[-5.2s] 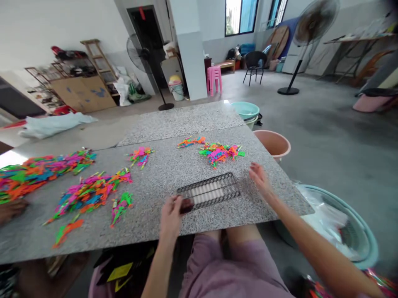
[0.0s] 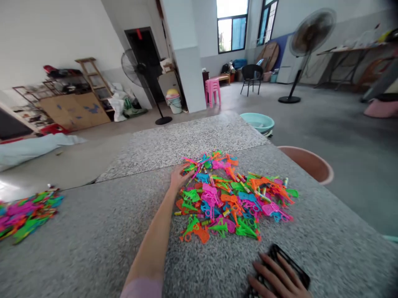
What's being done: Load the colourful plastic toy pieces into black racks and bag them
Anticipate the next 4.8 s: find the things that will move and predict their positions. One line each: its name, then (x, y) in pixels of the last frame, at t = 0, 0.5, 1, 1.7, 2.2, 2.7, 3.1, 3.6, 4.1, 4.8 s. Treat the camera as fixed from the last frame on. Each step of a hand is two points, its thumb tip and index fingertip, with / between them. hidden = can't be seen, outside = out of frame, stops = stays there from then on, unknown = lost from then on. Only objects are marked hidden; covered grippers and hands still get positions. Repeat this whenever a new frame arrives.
black plastic rack: (280, 277) (259, 286) outside outside outside outside outside outside outside hidden
heap of colourful plastic toys: (221, 199) (263, 204) stops
orange and green toy gun: hidden hidden hidden hidden hidden hidden hidden (226, 241) (225, 241) outside
left hand: (189, 171)/(187, 167) (202, 187)/(194, 181) (225, 227)/(212, 210) outside/(271, 297) outside outside outside outside outside outside

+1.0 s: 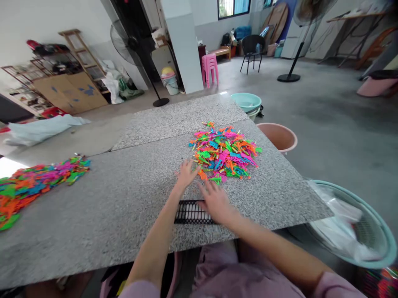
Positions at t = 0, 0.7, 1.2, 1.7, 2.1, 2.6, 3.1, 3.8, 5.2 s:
black plastic rack: (198, 212) (214, 206) (224, 201) (222, 205) (224, 203) (223, 201) (220, 209) (229, 211) (229, 211)
pink and green toy gun: hidden hidden hidden (205, 209) (201, 210) (198, 209) stops
orange and green toy gun: hidden hidden hidden hidden hidden (199, 173) (198, 173) (237, 189) (246, 199)
left hand: (200, 168)/(194, 161) (230, 213)/(220, 197) (255, 225)/(243, 202) (256, 221)/(240, 200) (205, 228)/(199, 218) (205, 220)/(204, 217) (192, 227)/(190, 219) (229, 199)/(234, 191) (242, 209)/(247, 201)
right hand: (201, 201)/(200, 182) (233, 178)/(230, 177) unknown

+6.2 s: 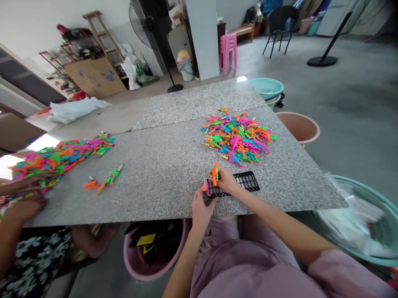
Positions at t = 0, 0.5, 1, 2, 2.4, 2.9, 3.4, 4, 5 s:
black plastic rack: (232, 185) (231, 181) (230, 193) (230, 190) (231, 188) (231, 183) (232, 183) (234, 184) (236, 187)
pink and green toy gun: (206, 188) (206, 189) (200, 194) hidden hidden (206, 193) (207, 190) (207, 191) hidden
orange and green toy gun: (215, 174) (206, 181) (202, 187) (204, 186) (205, 186) (206, 183) (205, 182) (206, 182) hidden
pink and blue toy gun: hidden hidden hidden (228, 170) (217, 191) (210, 196) stops
green toy gun: hidden hidden hidden hidden hidden hidden (233, 161) (245, 158) (207, 180)
left hand: (213, 199)/(206, 192) (213, 195)/(212, 193) (205, 206)/(206, 200) (208, 197)/(211, 184) (210, 200)/(213, 192) (212, 201)/(214, 189) (210, 199)/(213, 189) stops
right hand: (212, 180)/(210, 176) (209, 182)/(205, 174) (222, 160)/(219, 162) (234, 174)/(230, 169) (214, 200)/(215, 199) (219, 194)/(215, 188) (235, 172)/(231, 173) (252, 167)/(255, 165) (211, 179)/(207, 174)

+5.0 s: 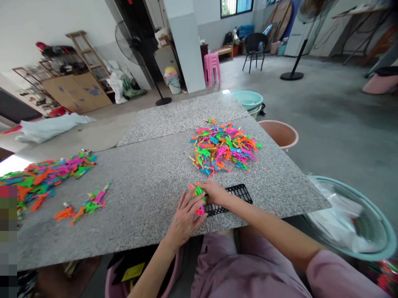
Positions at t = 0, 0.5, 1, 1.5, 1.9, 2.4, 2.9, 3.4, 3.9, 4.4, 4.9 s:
black plastic rack: (226, 199) (220, 196) (222, 195) (222, 194) (222, 193) (221, 191) (220, 190) (213, 202) (218, 197) (218, 198) (216, 194)
green toy gun: (199, 192) (197, 189) (196, 189) (196, 188) (195, 188) (194, 188) (195, 187) (189, 192) stops
blue and orange toy gun: hidden (234, 173) (217, 193) (212, 197) (213, 198) (214, 199) (208, 203) (197, 209) stops
pink and orange toy gun: hidden hidden hidden hidden hidden hidden hidden (217, 174) (216, 176) (203, 186) (194, 190)
left hand: (203, 211)/(206, 201) (203, 212)/(205, 202) (203, 212)/(206, 202) (203, 213)/(206, 202) (203, 212)/(205, 203) (203, 212)/(206, 203) (209, 208)/(208, 193) (200, 213)/(201, 201) stops
right hand: (203, 191)/(198, 186) (234, 178)/(232, 178) (216, 204)/(217, 197) (210, 207)/(212, 203) (211, 208)/(211, 204) (211, 209)/(212, 204) (211, 209)/(205, 205) (219, 179)/(213, 176) (218, 177)/(215, 178) (203, 192)/(200, 188) (196, 194)/(191, 190)

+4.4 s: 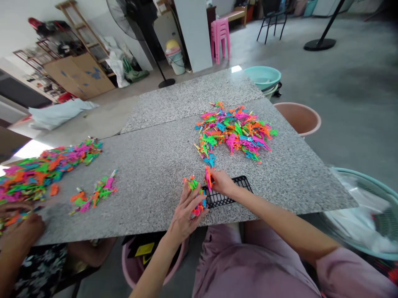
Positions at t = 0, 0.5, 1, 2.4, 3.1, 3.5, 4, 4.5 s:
black plastic rack: (225, 193) (222, 189) (219, 195) (213, 190) (217, 192) (217, 191) (216, 190) (212, 190)
blue and orange toy gun: (202, 202) (200, 203) (194, 203) hidden hidden hidden hidden hidden
pink and orange toy gun: (208, 178) (199, 182) (193, 184) (191, 179) (191, 179) (191, 179) hidden hidden
blue toy gun: (209, 160) (209, 160) (206, 171) (200, 194) (201, 193) (200, 197) (198, 198) hidden
orange and green toy gun: hidden hidden hidden (202, 152) (212, 159) (207, 181) (200, 185) (192, 181)
left hand: (204, 209)/(206, 198) (204, 209)/(206, 196) (194, 208)/(199, 199) (200, 202)/(202, 191) (198, 205)/(202, 195) (197, 205)/(202, 194) stops
right hand: (209, 185)/(205, 181) (201, 187)/(195, 183) (203, 169)/(201, 170) (210, 168)/(203, 163) (210, 165)/(207, 164) (202, 185)/(201, 184) (202, 185)/(199, 179) (209, 163)/(203, 156)

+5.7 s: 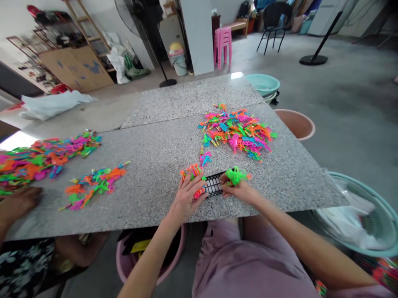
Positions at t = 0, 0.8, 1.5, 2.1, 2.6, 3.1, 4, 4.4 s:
green toy gun with orange tip: (236, 175) (209, 183) (208, 187) (203, 187) stops
pink and blue toy gun: (205, 157) (205, 157) (205, 157) (200, 159) (207, 172) (205, 172) (200, 171) (200, 169)
blue and green toy gun: hidden hidden hidden hidden (207, 136) (207, 136) (214, 156) (216, 175)
right hand: (221, 186)/(221, 180) (208, 195)/(209, 187) (210, 195)/(208, 191) (202, 152)/(202, 154) (203, 179)/(202, 176) unknown

